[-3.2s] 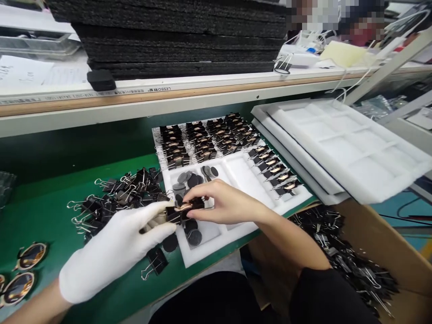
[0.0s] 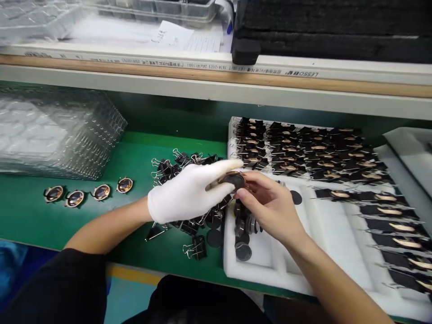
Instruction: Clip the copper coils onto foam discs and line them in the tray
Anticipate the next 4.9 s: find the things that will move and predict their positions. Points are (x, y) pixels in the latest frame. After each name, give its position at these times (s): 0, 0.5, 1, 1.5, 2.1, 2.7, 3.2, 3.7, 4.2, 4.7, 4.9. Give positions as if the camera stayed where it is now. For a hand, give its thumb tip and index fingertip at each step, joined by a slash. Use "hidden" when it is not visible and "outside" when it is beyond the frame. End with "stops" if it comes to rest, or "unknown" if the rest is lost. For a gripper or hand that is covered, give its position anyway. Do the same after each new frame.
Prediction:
copper coil ring: (234, 178) (262, 179) (248, 202) (246, 210) (259, 181) (297, 168) (256, 192) (239, 215) (254, 196) (263, 203) (262, 205)
dark foam disc: (234, 183) (262, 180) (245, 205) (244, 214) (257, 181) (299, 170) (256, 191) (237, 222) (255, 197) (265, 205) (261, 207)
black binder clip: hidden hidden (248, 182) (235, 191) (240, 182) (284, 181) (252, 204) (252, 206) (252, 208) (272, 207) (271, 209)
black binder clip: hidden hidden hidden hidden hidden hidden (227, 183) (232, 198) (236, 181) (246, 202) (245, 203)
left hand: (232, 185)/(243, 163) (220, 189)/(216, 195) (230, 189)/(214, 188) (228, 204)/(201, 197) (228, 189)/(201, 194) (227, 196)/(211, 193) (220, 175)/(217, 182) (226, 203)/(200, 197) (221, 186)/(202, 195) (231, 206)/(211, 208) (231, 205)/(216, 208)
right hand: (236, 187)/(235, 179) (264, 177)/(261, 178) (245, 206)/(244, 201) (246, 216)/(242, 212) (257, 181)/(254, 181) (294, 164)/(286, 170) (253, 189)/(243, 188) (232, 219)/(227, 222) (253, 199)/(247, 197) (253, 208)/(253, 203) (252, 214)/(255, 204)

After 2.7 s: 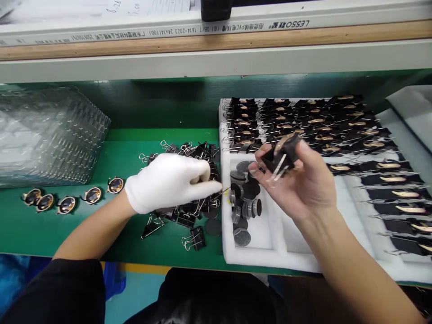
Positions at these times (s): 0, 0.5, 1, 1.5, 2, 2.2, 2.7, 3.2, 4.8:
copper coil ring: (287, 144) (246, 175) (233, 204) (248, 180) (257, 186) (254, 189) (256, 184) (293, 202) (344, 184)
dark foam disc: (291, 147) (246, 176) (228, 211) (246, 182) (257, 189) (254, 192) (257, 188) (303, 209) hidden
black binder clip: (275, 161) (243, 190) (243, 192) (243, 195) (264, 190) (265, 193) (268, 188) (324, 208) hidden
black binder clip: hidden (216, 171) (221, 186) (224, 168) (237, 189) (237, 190) (248, 189) (286, 205) hidden
left hand: (217, 185)/(201, 184) (207, 163)/(205, 171) (216, 193)/(188, 190) (208, 174)/(189, 187) (222, 195)/(202, 200) (222, 193)/(207, 199) (229, 183)/(225, 197) (229, 217)/(244, 187) (96, 195)/(100, 169)
right hand: (286, 141)/(277, 148) (242, 174)/(232, 174) (223, 208)/(218, 212) (244, 184)/(237, 184) (246, 194)/(245, 188) (246, 201)/(247, 189) (253, 186)/(250, 168) (308, 219)/(300, 203) (276, 219)/(269, 203)

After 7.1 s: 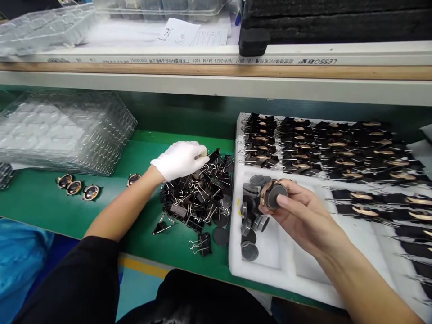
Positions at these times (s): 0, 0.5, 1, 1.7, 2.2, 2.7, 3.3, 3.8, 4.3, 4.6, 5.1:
copper coil ring: (272, 193) (261, 221) (261, 212) (282, 200) (267, 169) (295, 157) (268, 201) (255, 210) (276, 204) (273, 211) (274, 204)
dark foam disc: (275, 195) (261, 224) (258, 216) (280, 203) (265, 172) (293, 160) (261, 200) (257, 211) (277, 204) (273, 212) (269, 203)
black binder clip: hidden hidden (255, 193) (247, 187) (246, 176) (275, 170) (260, 218) (273, 214) (286, 210) stops
black binder clip: hidden hidden hidden hidden hidden hidden (241, 179) (240, 194) (249, 198) (252, 209) (253, 195)
left hand: (209, 157)/(200, 161) (209, 167)/(198, 172) (240, 197)/(227, 198) (234, 199)/(210, 199) (229, 182)/(207, 193) (227, 170)/(218, 183) (233, 162)/(220, 176) (238, 210)/(202, 201) (232, 205)/(204, 204) (240, 221)/(211, 215) (240, 187)/(231, 217)
right hand: (274, 195)/(270, 196) (263, 229)/(257, 218) (254, 219)/(253, 212) (275, 206)/(273, 198) (262, 172)/(259, 170) (292, 158)/(286, 158) (261, 198)/(252, 192) (253, 211)/(246, 207) (274, 204)/(268, 204) (272, 218)/(263, 213) (267, 206)/(261, 201)

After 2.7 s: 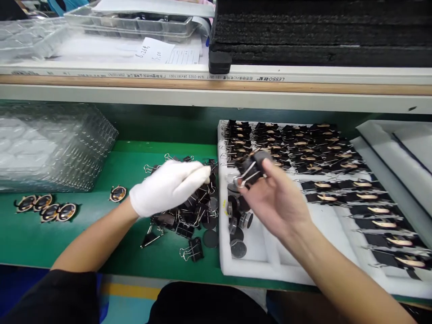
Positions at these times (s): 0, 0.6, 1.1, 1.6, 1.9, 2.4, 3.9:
copper coil ring: (260, 157) (239, 197) (236, 206) (253, 199) (251, 205) (248, 198) (342, 208)
dark foam disc: (262, 160) (240, 198) (237, 208) (254, 200) (253, 208) (248, 201) (339, 210)
black binder clip: (249, 170) (240, 214) (252, 209) (262, 205) (265, 203) (263, 202) hidden
black binder clip: hidden (223, 181) (223, 195) (231, 198) (235, 208) (234, 195) (321, 208)
left hand: (209, 174)/(203, 187) (213, 166)/(204, 181) (222, 210)/(188, 206) (217, 206)/(191, 208) (226, 221)/(198, 219) (222, 189)/(216, 218) (225, 202)/(224, 197)
right hand: (261, 159)/(258, 159) (240, 196)/(232, 192) (234, 209)/(229, 207) (252, 201)/(248, 201) (252, 214)/(245, 211) (248, 204)/(241, 199) (346, 210)/(341, 206)

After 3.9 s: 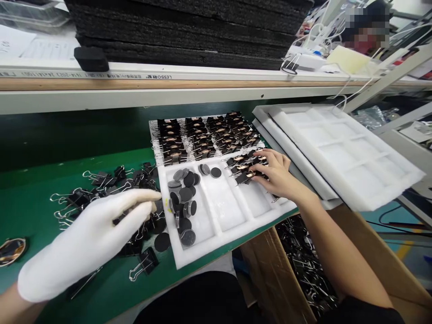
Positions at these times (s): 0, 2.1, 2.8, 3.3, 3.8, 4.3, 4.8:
copper coil ring: (250, 174) hidden (242, 179) stops
copper coil ring: (11, 250) (5, 253) (147, 200) (148, 187) (148, 192) (146, 193) (160, 182)
dark foam disc: hidden (211, 182) (146, 189) (144, 186) (151, 192) (152, 195) (167, 184)
left hand: (150, 206)/(157, 200) (23, 246)/(25, 231) (152, 179)/(160, 190) (138, 172)/(160, 177) (154, 196)/(159, 172) (150, 189)/(152, 172) (144, 220)/(128, 220)
right hand: (253, 174)/(251, 172) (199, 183)/(201, 174) (173, 192)/(137, 190) (163, 194)/(146, 177) (162, 201)/(151, 180) (152, 205)/(152, 190) (167, 187)/(166, 188)

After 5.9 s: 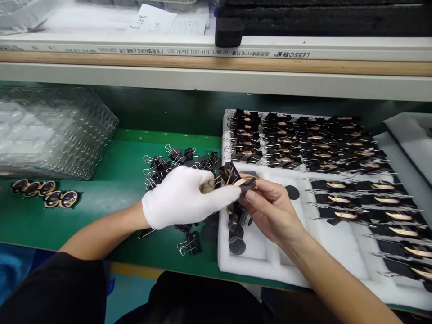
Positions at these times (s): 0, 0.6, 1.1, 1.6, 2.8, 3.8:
copper coil ring: (244, 183) (255, 177) (270, 174) (265, 183) (202, 196) (175, 193)
dark foam disc: (247, 187) (258, 179) (272, 176) (269, 185) (202, 200) (174, 194)
black binder clip: (229, 174) (237, 191) (256, 189) (260, 202) hidden hidden
left hand: (232, 190)/(198, 197) (228, 207)/(198, 205) (222, 207)/(204, 202) (200, 190)/(194, 196) (194, 153)/(206, 161) (151, 106)/(181, 152)
right hand: (244, 193)/(239, 188) (255, 182)/(252, 178) (270, 176)/(263, 172) (268, 183)/(259, 186) (194, 205)/(189, 203) (174, 198)/(173, 199)

